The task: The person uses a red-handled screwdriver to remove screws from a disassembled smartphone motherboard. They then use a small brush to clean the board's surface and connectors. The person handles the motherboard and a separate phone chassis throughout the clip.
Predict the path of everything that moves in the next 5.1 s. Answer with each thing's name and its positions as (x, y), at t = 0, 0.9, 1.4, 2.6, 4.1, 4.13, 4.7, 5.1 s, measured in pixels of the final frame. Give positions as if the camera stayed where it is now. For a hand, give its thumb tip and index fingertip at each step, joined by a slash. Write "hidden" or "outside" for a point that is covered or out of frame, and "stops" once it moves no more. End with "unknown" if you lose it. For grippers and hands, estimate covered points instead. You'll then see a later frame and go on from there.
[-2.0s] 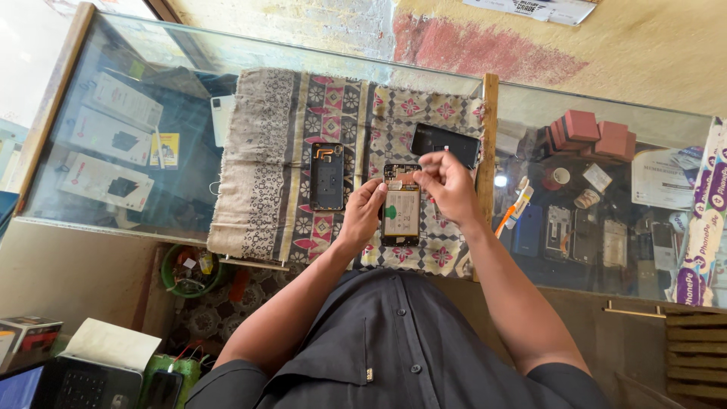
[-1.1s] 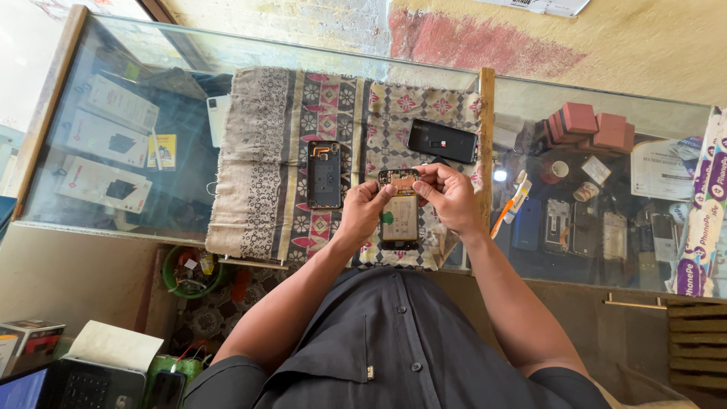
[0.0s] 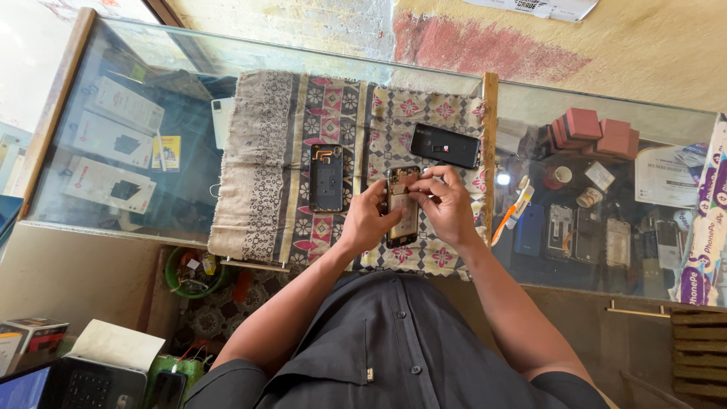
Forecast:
opened smartphone with exposed motherboard and battery: (402, 207) (403, 201) (405, 204) (393, 203) (389, 217) (389, 217) (386, 212) (385, 199)
orange and white toothbrush: (510, 210) (510, 210) (510, 210) (512, 219) (456, 201) (454, 202) (453, 198) (445, 198)
left hand: (404, 211)/(393, 184) (405, 210)/(396, 180) (406, 206)/(400, 185) (396, 190)/(395, 176) (406, 219)/(385, 184) (406, 218)/(385, 183) (404, 213)/(379, 176) (403, 198)/(376, 166)
right hand: (415, 194)/(413, 187) (412, 192)/(420, 187) (430, 185)/(429, 181) (506, 198)/(524, 192) (451, 207)/(427, 196) (451, 208)/(427, 197) (443, 203)/(424, 193) (431, 202)/(418, 189)

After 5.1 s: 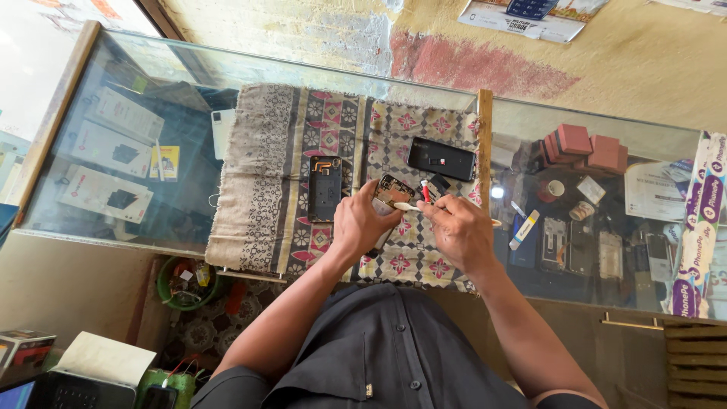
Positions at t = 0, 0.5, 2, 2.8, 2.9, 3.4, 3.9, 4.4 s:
orange and white toothbrush: (445, 214) (440, 209) (427, 210) (435, 206) (430, 207) (430, 208) (445, 199) (436, 212)
left hand: (402, 212)/(376, 180) (400, 204)/(372, 169) (385, 197)/(365, 169) (386, 199)/(369, 168) (386, 199)/(368, 168) (386, 201)/(366, 169) (388, 206)/(370, 173) (396, 215)/(382, 176)
right hand: (430, 217)/(417, 204) (427, 211)/(415, 197) (416, 208)/(411, 194) (419, 205)/(410, 192) (420, 205)/(410, 192) (420, 206)/(410, 194) (423, 196)/(424, 188) (405, 212)/(409, 207)

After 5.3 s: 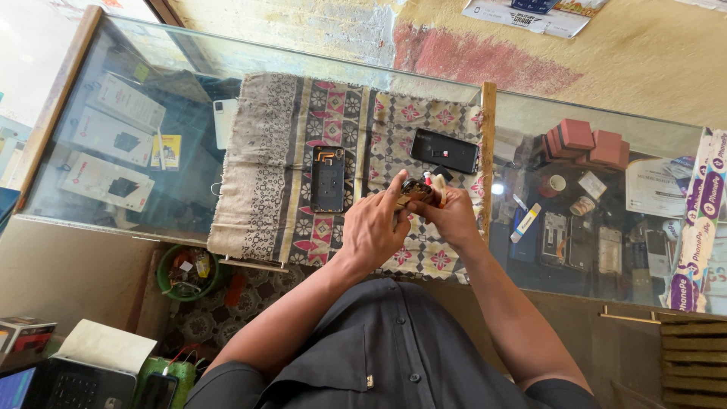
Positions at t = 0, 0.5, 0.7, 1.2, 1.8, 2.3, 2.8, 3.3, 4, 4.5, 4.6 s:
opened smartphone with exposed motherboard and battery: (404, 204) (402, 203) (403, 203) (407, 203) (410, 202) (400, 209) (396, 213) stops
orange and white toothbrush: (438, 203) (448, 207) (448, 207) (444, 207) (449, 203) (447, 206) (440, 215) (440, 215) (442, 212) (443, 224) (442, 225)
left hand: (403, 214)/(398, 166) (407, 207)/(397, 161) (406, 209)/(398, 163) (404, 207)/(400, 165) (402, 212)/(406, 166) (407, 199)/(395, 177) (402, 197)/(395, 201) (403, 199)/(391, 205) (403, 198)/(396, 198) stops
right hand: (411, 205)/(414, 203) (417, 204)/(417, 199) (416, 203)/(417, 198) (417, 203)/(417, 197) (419, 203)/(421, 199) (418, 199)/(421, 196) (420, 207)/(416, 197) (427, 208)/(417, 196) (419, 206)/(420, 198) (423, 213)/(414, 200) (422, 214)/(413, 201)

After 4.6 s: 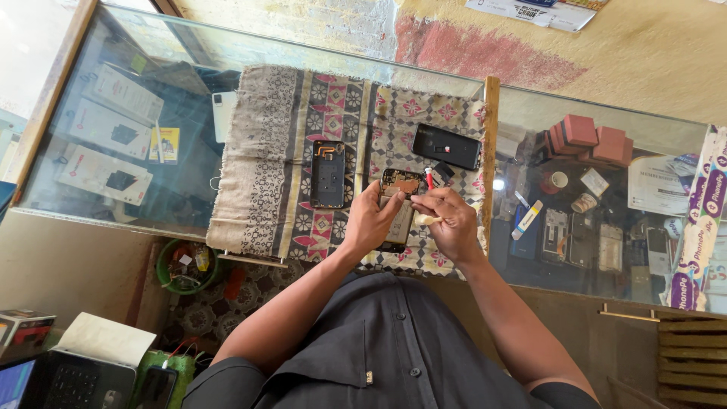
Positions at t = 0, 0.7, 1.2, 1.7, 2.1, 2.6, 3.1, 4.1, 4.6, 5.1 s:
opened smartphone with exposed motherboard and battery: (396, 211) (391, 208) (387, 204) (386, 204) (386, 202) (384, 202) (386, 204) (391, 211) (395, 215) (395, 216)
orange and white toothbrush: (443, 220) (450, 203) (450, 210) (443, 207) (442, 206) (441, 206) (443, 208) (447, 203) (442, 199) (441, 200)
left hand: (402, 193)/(397, 196) (399, 193)/(392, 188) (396, 189)/(383, 186) (393, 186)/(379, 186) (393, 185)/(379, 186) (392, 185)/(377, 182) (393, 187)/(377, 186) (395, 191)/(391, 182) (401, 198)/(394, 190) (403, 200)/(392, 190)
right hand: (423, 209)/(414, 196) (435, 197)/(436, 173) (432, 204)/(421, 187) (426, 203)/(417, 187) (424, 203)/(416, 184) (423, 204)/(415, 185) (424, 204)/(417, 188) (433, 205)/(420, 191) (416, 203)/(418, 185) (415, 199)/(416, 184)

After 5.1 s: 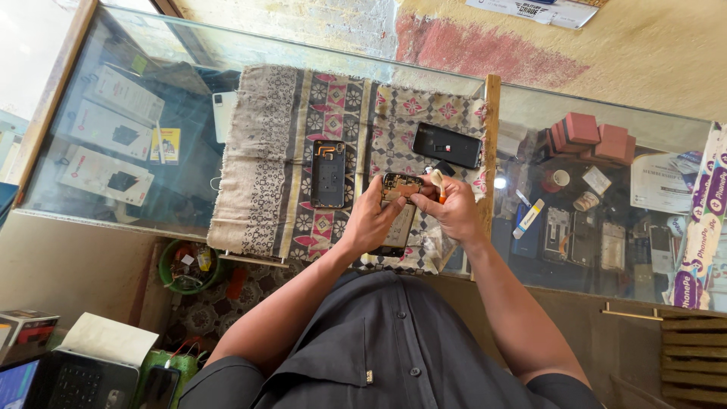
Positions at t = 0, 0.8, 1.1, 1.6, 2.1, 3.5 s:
opened smartphone with exposed motherboard and battery: (395, 215) (400, 217) (398, 217) (394, 226) (395, 225) (396, 187)
left hand: (403, 198)/(393, 189) (409, 201)/(395, 195) (403, 195)/(398, 198) (395, 193)/(397, 205) (394, 192)/(396, 204) (377, 176)/(384, 178)
right hand: (415, 197)/(416, 182) (417, 202)/(417, 192) (424, 193)/(419, 184) (434, 193)/(409, 178) (430, 190)/(407, 176) (395, 217)/(398, 169)

